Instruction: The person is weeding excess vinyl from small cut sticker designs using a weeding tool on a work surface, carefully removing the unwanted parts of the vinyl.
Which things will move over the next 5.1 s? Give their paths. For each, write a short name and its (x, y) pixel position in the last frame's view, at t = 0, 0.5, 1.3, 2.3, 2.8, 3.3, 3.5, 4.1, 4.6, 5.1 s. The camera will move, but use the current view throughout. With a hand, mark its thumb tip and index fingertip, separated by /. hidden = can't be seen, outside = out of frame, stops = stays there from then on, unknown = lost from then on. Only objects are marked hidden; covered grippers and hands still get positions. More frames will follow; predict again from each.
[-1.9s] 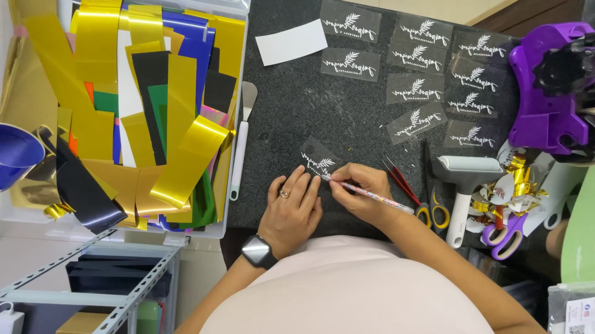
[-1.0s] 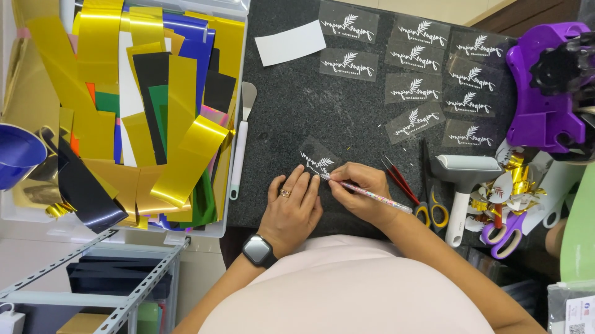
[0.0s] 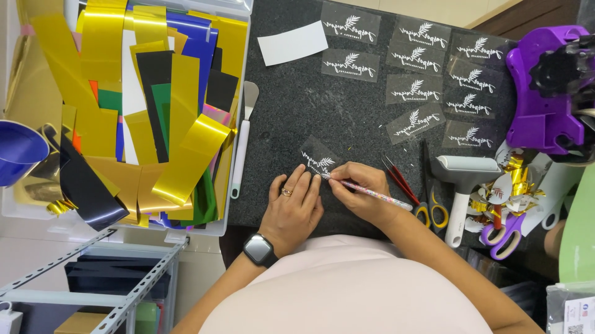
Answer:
pink patterned weeding pen: (369, 193) (384, 174) (409, 154) (397, 158) stops
clear film with white leaf logo: (322, 163) (324, 165) (327, 170) (322, 205) (367, 98) (338, 95) (340, 92) (345, 96) stops
white and gold vinyl piece: (292, 43) (292, 43) (292, 43) (292, 43) (292, 43) (292, 43) (292, 43) (295, 31) (313, 170) (313, 168)
left hand: (319, 198)/(320, 177) (318, 198)/(321, 177) (338, 225)/(344, 192) (328, 235)/(328, 235) (364, 118)/(368, 115) (366, 113)/(372, 109) (385, 114)/(378, 102) (284, 47)/(289, 20) (308, 158)/(315, 153) (323, 191)/(323, 190)
right hand: (330, 180)/(330, 178) (342, 171)/(344, 169) (421, 184)/(425, 172) (417, 176)/(426, 172) (412, 159)/(415, 151) (412, 159)/(412, 154) (413, 160)/(414, 154) (419, 196)/(421, 192) (417, 199)/(418, 196) (416, 192)/(423, 188)

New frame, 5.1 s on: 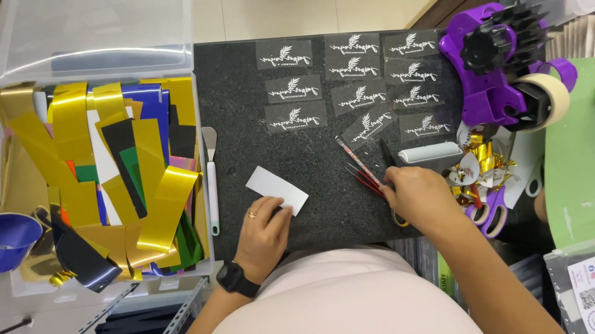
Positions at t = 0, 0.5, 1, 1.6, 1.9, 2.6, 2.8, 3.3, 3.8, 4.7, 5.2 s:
pink patterned weeding pen: (360, 162) (362, 157) (350, 225) (338, 232) (335, 244) (332, 246) (333, 246) (333, 242) stops
right hand: (385, 189)/(392, 184) (382, 180)/(388, 176) (311, 214)/(314, 214) (300, 216)/(313, 226) (301, 218)/(314, 231) (300, 221)/(311, 231) (300, 221)/(310, 230) (301, 220)/(313, 231) stops

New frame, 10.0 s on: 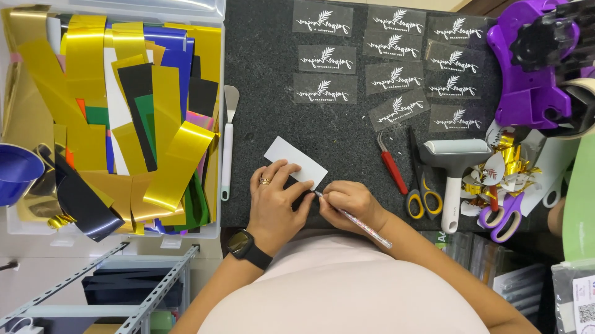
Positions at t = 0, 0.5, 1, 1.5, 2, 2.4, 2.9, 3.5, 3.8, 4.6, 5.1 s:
pink patterned weeding pen: (355, 220) (354, 220) (356, 216) (355, 216) (355, 216) (356, 216) (356, 214) (356, 212) (357, 211) (365, 156) (365, 156)
left hand: (312, 194)/(311, 186) (311, 190)/(311, 185) (310, 187)/(310, 185) (307, 189)/(311, 187) (310, 190)/(310, 188) (313, 190)/(308, 188) (307, 192)/(303, 189) (313, 187)/(306, 187) (309, 184)/(304, 187) (308, 180)/(302, 185) (305, 175)/(301, 179)
right hand: (320, 195)/(332, 208) (319, 194)/(329, 205) (319, 194)/(329, 205) (319, 195)/(331, 207) (318, 194)/(331, 207) (318, 195)/(330, 207) (320, 195)/(332, 206) (321, 194)/(330, 204) (320, 194)/(329, 204) (339, 195)/(328, 187) (326, 198)/(318, 192)

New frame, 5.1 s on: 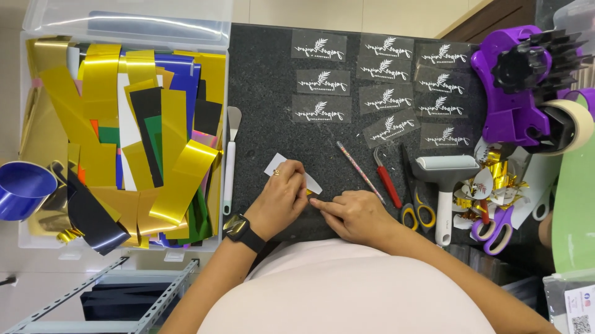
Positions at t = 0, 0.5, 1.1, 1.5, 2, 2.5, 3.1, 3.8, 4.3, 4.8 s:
left hand: (302, 189)/(299, 194) (300, 187)/(298, 189) (314, 198)/(309, 181) (313, 184)/(308, 191) (299, 182)/(295, 189) (309, 180)/(304, 185) (291, 180)/(293, 187) (286, 185)/(290, 191) (296, 182)/(299, 175) (294, 182)/(294, 182)
right hand: (322, 211)/(315, 206) (323, 211)/(317, 205) (327, 202)/(320, 195) (326, 202)/(323, 197) (325, 200)/(322, 197) (321, 194)/(321, 196) (321, 193)/(322, 197) (307, 186)/(308, 185) (305, 186)/(306, 183) (304, 191)/(309, 189)

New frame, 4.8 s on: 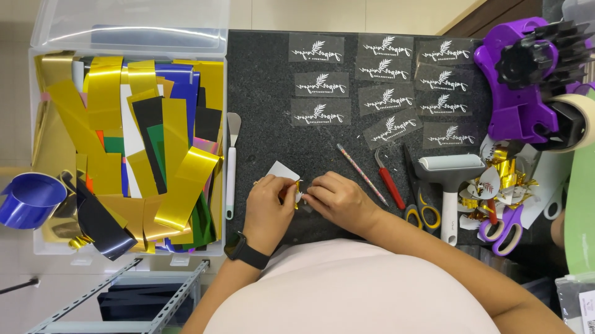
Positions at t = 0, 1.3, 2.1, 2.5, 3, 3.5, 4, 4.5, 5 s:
left hand: (293, 186)/(294, 186) (294, 186)/(292, 187) (291, 186)/(290, 189) (284, 184)/(284, 190) (279, 184)/(280, 182) (292, 182)/(290, 180) (294, 178)/(290, 184) (285, 178)/(282, 184) (280, 178)/(277, 186)
right hand: (304, 195)/(309, 193) (305, 194)/(304, 185) (303, 194)/(304, 185) (304, 195)/(303, 185) stops

